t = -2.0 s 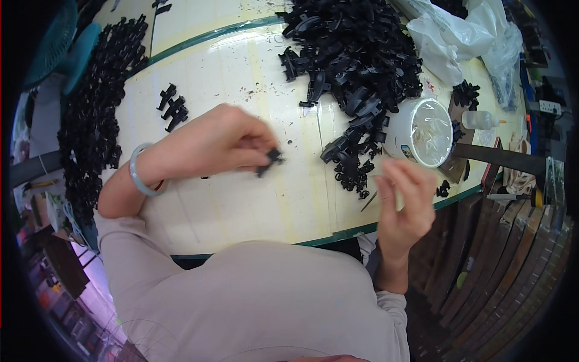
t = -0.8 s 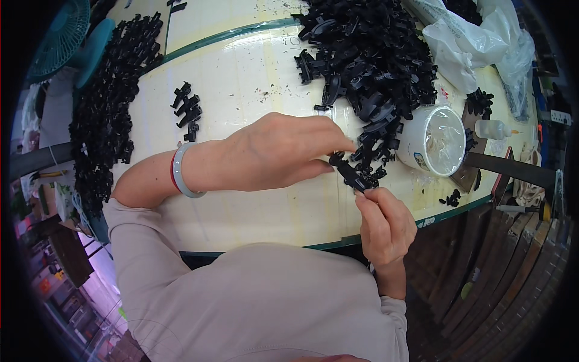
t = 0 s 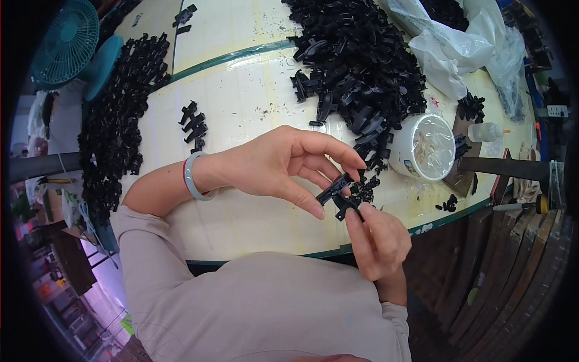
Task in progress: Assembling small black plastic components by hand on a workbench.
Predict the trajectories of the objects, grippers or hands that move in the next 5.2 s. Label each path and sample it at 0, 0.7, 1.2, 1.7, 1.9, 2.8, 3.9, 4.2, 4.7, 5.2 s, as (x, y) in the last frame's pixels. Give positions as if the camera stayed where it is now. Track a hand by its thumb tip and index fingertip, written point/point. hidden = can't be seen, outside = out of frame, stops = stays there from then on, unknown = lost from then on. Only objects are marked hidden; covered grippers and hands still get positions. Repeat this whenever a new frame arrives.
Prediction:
black plastic clip: (346, 207) (362, 215) (364, 197) (336, 209) (323, 214) (324, 140) (326, 182) (328, 183) (328, 179) (335, 176)
black plastic clip: (334, 188) (334, 184) (315, 141) (298, 136) stops
small black plastic wheel: hidden hidden hidden hidden hidden hidden (366, 200) (368, 196) (433, 155) (422, 177)
left hand: (318, 219)/(359, 166) (318, 216)/(362, 155) (312, 165)/(323, 131) (323, 220)/(348, 183) (318, 230)/(339, 201) (317, 137)/(330, 126) (328, 183)/(345, 178) (329, 182)/(342, 177) (328, 181)/(344, 172) (335, 176)/(353, 167)
right hand: (353, 219)/(352, 214) (360, 226)/(364, 226) (360, 211)/(376, 199) (350, 205)/(350, 194) (329, 210)/(335, 195) (351, 178)/(348, 161) (358, 210)/(366, 197) (367, 203)/(370, 191) (437, 168)/(442, 155) (418, 180)/(425, 170)

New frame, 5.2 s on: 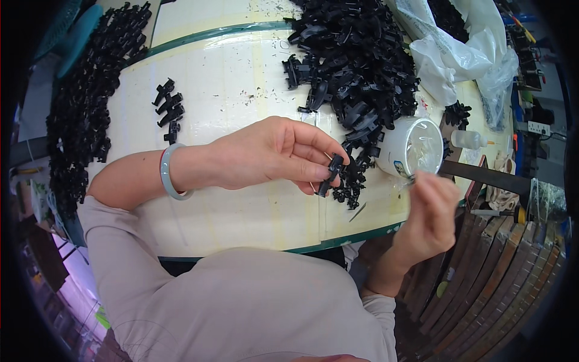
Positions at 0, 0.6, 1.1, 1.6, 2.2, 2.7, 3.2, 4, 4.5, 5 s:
black plastic clip: (330, 175) (328, 188) (325, 182) (224, 164) (202, 148) (184, 135) stops
black plastic clip: (286, 127) (286, 127) (286, 127) (286, 127) (289, 143) (312, 177) (297, 168) (321, 177) (321, 174) (320, 172)
small black plastic wheel: (411, 179) (345, 181) (338, 172) hidden hidden hidden hidden hidden hidden hidden
small black plastic wheel: hidden hidden hidden (327, 184) (371, 206) (371, 194) (420, 165) (346, 179) (336, 170) (331, 167)
left hand: (326, 173)/(342, 163) (324, 185)/(341, 178) (323, 179)/(333, 170) (212, 167)/(220, 154) (278, 145)/(287, 133) (310, 171)/(312, 171) (297, 185)/(314, 161) (316, 183)/(333, 172) (315, 179)/(333, 166) (309, 178)/(328, 162)
right hand: (406, 181)/(416, 174) (342, 187)/(351, 181) (342, 186)/(342, 173) (332, 196)/(339, 185) (370, 211)/(371, 198) (371, 203)/(373, 187) (422, 175)/(432, 166) (344, 186)/(354, 174) (337, 179)/(343, 166) (328, 177)/(338, 164)

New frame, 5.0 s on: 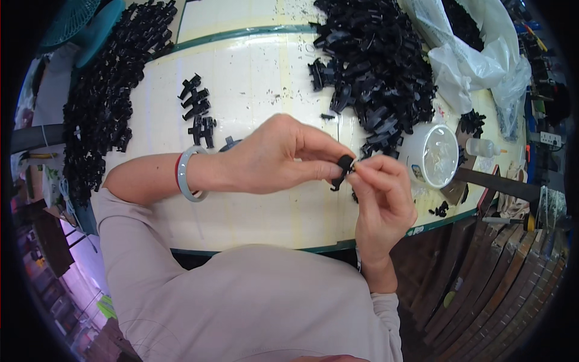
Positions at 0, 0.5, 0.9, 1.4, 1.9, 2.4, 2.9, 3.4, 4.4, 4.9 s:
black plastic clip: (342, 171) (256, 141) (268, 178) (268, 178) (268, 178) (268, 178) (268, 178) (268, 178) (268, 178) hidden
small black plastic wheel: hidden hidden (370, 188) hidden hidden hidden hidden hidden hidden (341, 204)
small black plastic fragment: (327, 116) (327, 116) (327, 116) (339, 139) hidden hidden hidden hidden hidden hidden
small white scrap: hidden hidden hidden hidden hidden hidden (321, 131) (371, 178) hidden hidden
left hand: (331, 177)/(349, 163) (239, 138)/(257, 121) (310, 108)/(319, 90) (321, 139)/(322, 133) (428, 224)/(429, 219) (321, 126)/(312, 107) (312, 135)/(306, 130) (367, 178)/(368, 181) (317, 87)/(330, 49) (276, 181)/(295, 143)
right hand: (349, 177)/(359, 165) (351, 185)/(355, 174) (367, 198)/(370, 192) (323, 214)/(328, 209) (323, 218)/(327, 212) (327, 221)/(331, 214) (331, 216)/(331, 211) (328, 215)/(333, 208) (341, 210)/(346, 205) (337, 215)/(340, 207)

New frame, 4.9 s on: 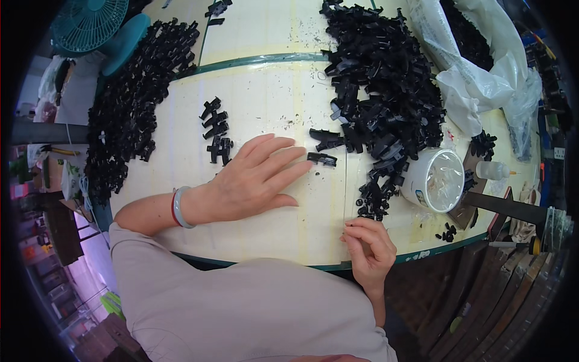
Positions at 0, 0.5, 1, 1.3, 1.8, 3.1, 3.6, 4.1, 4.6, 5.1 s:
small black plastic wheel: (349, 226) (351, 227) (366, 226) (370, 229) (375, 235) (388, 224) (446, 184) (417, 212) (365, 198) (356, 197)
black plastic clip: (322, 159) (322, 159) (323, 167) (337, 200) (335, 208) (342, 217) (345, 194) (349, 197) (349, 200) (346, 204)
left hand: (289, 201)/(307, 167) (193, 106)/(201, 89) (310, 170)/(323, 160) (323, 206)/(331, 192) (335, 205)/(353, 201) (339, 214)/(353, 212) (337, 192)/(351, 182) (341, 194)/(352, 186) (341, 196)/(352, 192) (340, 202)/(350, 197)
right hand: (344, 237)/(348, 229) (347, 235)/(353, 225) (367, 231)/(368, 222) (368, 235)/(371, 224) (376, 241)/(377, 228) (389, 231)/(394, 218) (449, 195)/(452, 182) (412, 217)/(422, 208) (361, 204)/(372, 193) (358, 205)/(362, 195)

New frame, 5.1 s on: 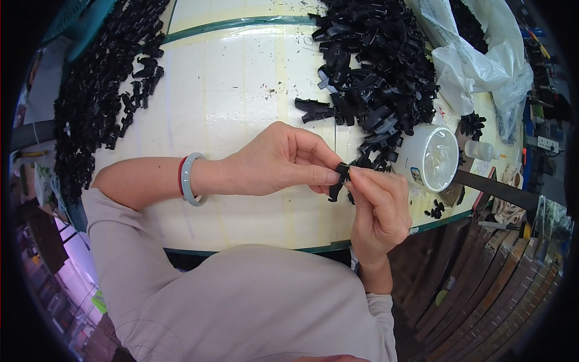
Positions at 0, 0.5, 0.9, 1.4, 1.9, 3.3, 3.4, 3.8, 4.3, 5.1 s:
black plastic clip: (338, 181) (244, 141) (228, 122) (209, 100) stops
black plastic clip: (309, 105) (309, 105) (309, 105) (317, 103) (328, 188) (345, 188) (342, 190) (294, 190) hidden hidden
small black plastic wheel: hidden hidden (371, 188) (438, 196) (439, 159) (355, 181) (353, 185) hidden hidden hidden
left hand: (331, 178)/(340, 172) (241, 140)/(245, 131) (261, 85)/(262, 62) (313, 111)/(325, 107) (324, 195)/(339, 181) (341, 187)/(350, 184) (338, 188)/(345, 186) (287, 190)/(295, 182) (284, 120)/(284, 99) (309, 121)/(315, 111)
right hand: (350, 181)/(356, 171) (358, 191)/(370, 177) (370, 189)/(380, 186) (431, 198)/(445, 193) (439, 174)/(448, 160) (356, 191)/(362, 179) (352, 195)/(358, 186) (350, 211)/(368, 199) (359, 184)/(360, 168) (374, 194)/(380, 187)

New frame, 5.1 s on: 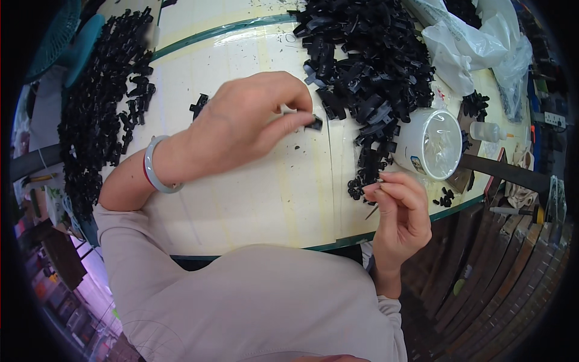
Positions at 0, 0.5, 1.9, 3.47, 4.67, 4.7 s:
black plastic clip: (312, 122) (287, 70) hidden (318, 185) (334, 179) (334, 179)
small black plastic wheel: (380, 183) hidden hidden (432, 218) (413, 205) (414, 205)
left hand: (300, 124)/(304, 113) (285, 68)/(297, 50) (289, 21)/(285, 17) (324, 179)/(343, 195) (333, 177)/(346, 173) (333, 177)/(346, 172)
right hand: (374, 190)/(379, 183) (319, 140)/(319, 136) (453, 212)/(457, 206) (425, 220)/(438, 218) (410, 213)/(418, 203) (409, 212)/(418, 202)

